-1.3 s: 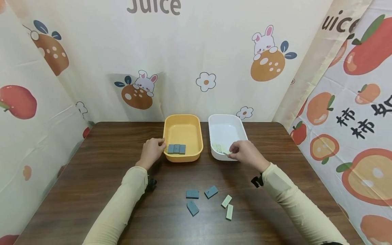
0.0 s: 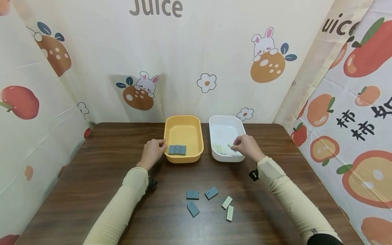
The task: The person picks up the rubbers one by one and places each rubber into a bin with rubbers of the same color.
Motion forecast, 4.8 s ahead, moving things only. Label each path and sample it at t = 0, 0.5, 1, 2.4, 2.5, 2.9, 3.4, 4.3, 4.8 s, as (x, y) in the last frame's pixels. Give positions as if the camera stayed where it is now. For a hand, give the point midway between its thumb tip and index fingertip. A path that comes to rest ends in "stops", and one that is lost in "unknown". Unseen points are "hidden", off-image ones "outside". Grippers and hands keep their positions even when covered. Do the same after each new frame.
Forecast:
right hand: (234, 148) (232, 149) (232, 150) (232, 143) (233, 142) (241, 141) (250, 143) (249, 147) (249, 148)

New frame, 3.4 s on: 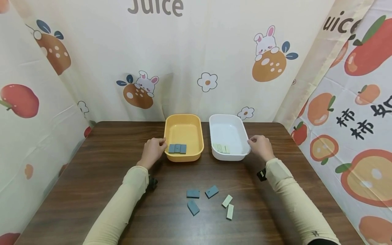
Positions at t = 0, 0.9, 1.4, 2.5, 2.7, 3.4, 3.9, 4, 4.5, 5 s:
left hand: (165, 141) (165, 140) (166, 140) (181, 146) (184, 148) (193, 155) (201, 163) (203, 164) (210, 172) (216, 182)

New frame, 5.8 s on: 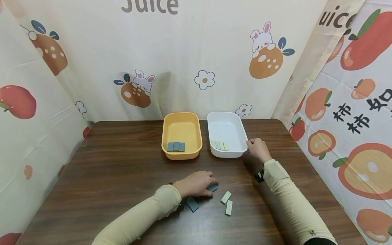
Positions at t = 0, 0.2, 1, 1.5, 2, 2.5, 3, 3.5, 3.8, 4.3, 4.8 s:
blue-grey rubber: (211, 189) (212, 188) (212, 190) (210, 186) (206, 178) (202, 169) (199, 164) (196, 159) (194, 155) (190, 148) (187, 143)
left hand: (216, 192) (217, 192) (216, 194) (214, 190) (209, 180) (206, 172) (203, 167) (199, 160) (197, 157) (193, 149) (189, 143)

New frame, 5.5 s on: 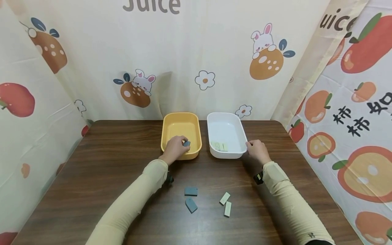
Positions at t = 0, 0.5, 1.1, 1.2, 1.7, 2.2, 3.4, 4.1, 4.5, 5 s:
left hand: (188, 145) (188, 147) (188, 149) (187, 148) (189, 142) (186, 141) (176, 135) (169, 134) (164, 135) (162, 137)

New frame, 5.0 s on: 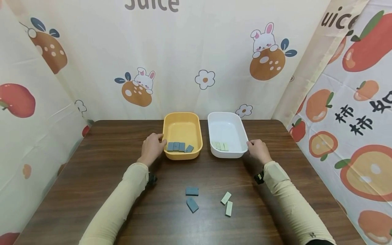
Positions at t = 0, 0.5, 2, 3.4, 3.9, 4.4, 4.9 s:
right hand: (249, 146) (249, 145) (236, 157) (224, 186) (222, 197) (224, 203) (224, 202)

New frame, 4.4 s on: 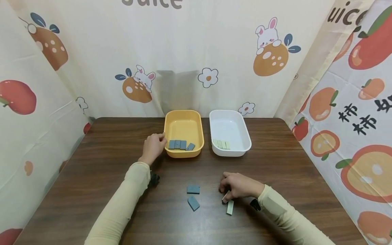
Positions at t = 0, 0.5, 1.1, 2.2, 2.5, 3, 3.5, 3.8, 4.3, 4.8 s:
pale green rubber: (227, 197) (225, 194) (225, 190) (226, 172) (228, 166) (229, 160) (230, 154) (232, 149) (233, 143) (235, 140)
right hand: (224, 200) (223, 199) (224, 193) (226, 175) (227, 170) (229, 164) (231, 157) (232, 152) (234, 146) (235, 142)

